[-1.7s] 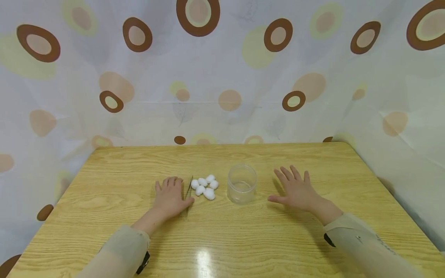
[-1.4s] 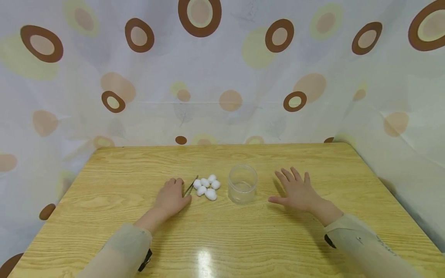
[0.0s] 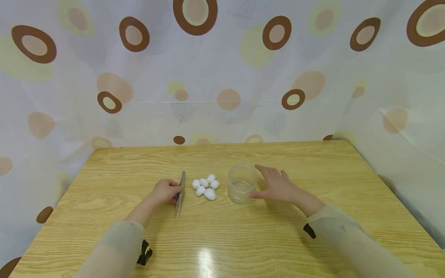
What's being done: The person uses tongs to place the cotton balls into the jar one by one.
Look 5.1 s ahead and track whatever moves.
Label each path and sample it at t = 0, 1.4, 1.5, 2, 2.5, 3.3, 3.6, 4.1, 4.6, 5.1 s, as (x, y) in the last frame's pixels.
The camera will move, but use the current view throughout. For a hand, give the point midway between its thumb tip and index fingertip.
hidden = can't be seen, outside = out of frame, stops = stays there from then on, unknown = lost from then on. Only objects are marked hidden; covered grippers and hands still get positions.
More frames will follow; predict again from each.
metal tweezers: (181, 193) (177, 178) (175, 176) (169, 172) (170, 172) (176, 173) (176, 173) (171, 172) (174, 165) (188, 157)
white cotton ball: (196, 184) (196, 184) (196, 184) (196, 184) (196, 184) (196, 184) (196, 183) (193, 181) (197, 171) (212, 164)
left hand: (189, 187) (184, 173) (182, 171) (175, 167) (177, 168) (182, 169) (182, 169) (177, 169) (181, 162) (195, 155)

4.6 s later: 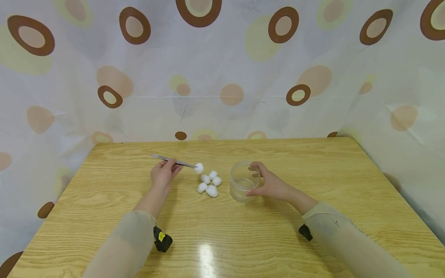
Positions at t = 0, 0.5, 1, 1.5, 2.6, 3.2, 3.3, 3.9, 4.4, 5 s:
metal tweezers: (175, 161) (190, 154) (205, 148) (217, 148) (202, 149) (185, 155) (183, 156) (183, 164) (187, 163) (188, 164)
white cotton ball: (199, 168) (215, 161) (230, 157) (242, 159) (239, 179) stops
left hand: (182, 158) (197, 152) (211, 146) (222, 146) (209, 146) (192, 152) (190, 154) (188, 160) (193, 161) (195, 162)

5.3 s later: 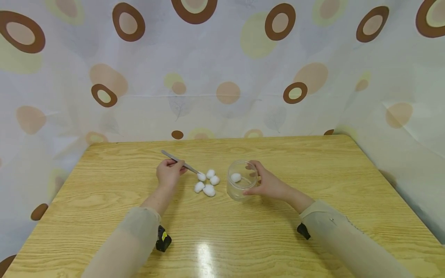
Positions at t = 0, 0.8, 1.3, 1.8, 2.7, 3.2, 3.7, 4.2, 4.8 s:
metal tweezers: (181, 163) (180, 157) (182, 150) (190, 146) (215, 144) (219, 144) (215, 144) (195, 148) (179, 162)
white cotton ball: (202, 176) (202, 170) (206, 163) (215, 159) (238, 160) (241, 161) (243, 190) stops
left hand: (189, 160) (188, 155) (190, 149) (197, 145) (221, 142) (224, 142) (219, 142) (203, 146) (188, 160)

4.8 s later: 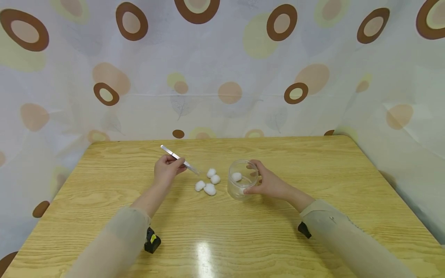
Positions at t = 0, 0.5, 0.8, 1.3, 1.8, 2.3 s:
metal tweezers: (180, 161) (179, 167) (185, 169) (184, 170) (178, 163) (186, 148)
white cotton ball: (200, 185) (200, 185) (200, 185) (199, 186) (200, 174) (210, 159)
left hand: (189, 159) (186, 164) (191, 167) (190, 169) (184, 161) (192, 147)

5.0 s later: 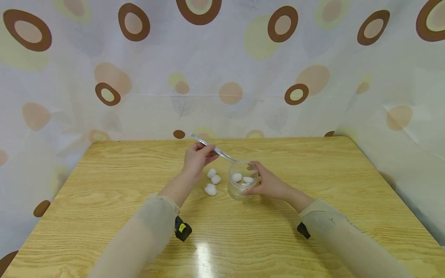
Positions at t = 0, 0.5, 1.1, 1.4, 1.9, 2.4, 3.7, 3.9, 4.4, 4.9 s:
metal tweezers: (213, 148) (198, 150) (193, 153) (194, 154) (196, 155) (198, 157) (188, 155) (189, 153) (197, 147) (209, 146)
white cotton ball: (212, 172) (212, 172) (212, 172) (212, 172) (212, 172) (211, 173) (207, 166) (209, 162) (220, 156) (232, 158)
left hand: (218, 146) (205, 147) (201, 150) (200, 150) (202, 153) (204, 156) (195, 152) (195, 150) (203, 145) (214, 144)

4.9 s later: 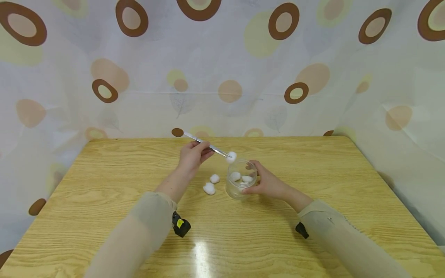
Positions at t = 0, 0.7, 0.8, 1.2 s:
metal tweezers: (208, 145) (220, 147) stops
white cotton ball: (231, 157) (242, 160) stops
left hand: (213, 143) (224, 145) stops

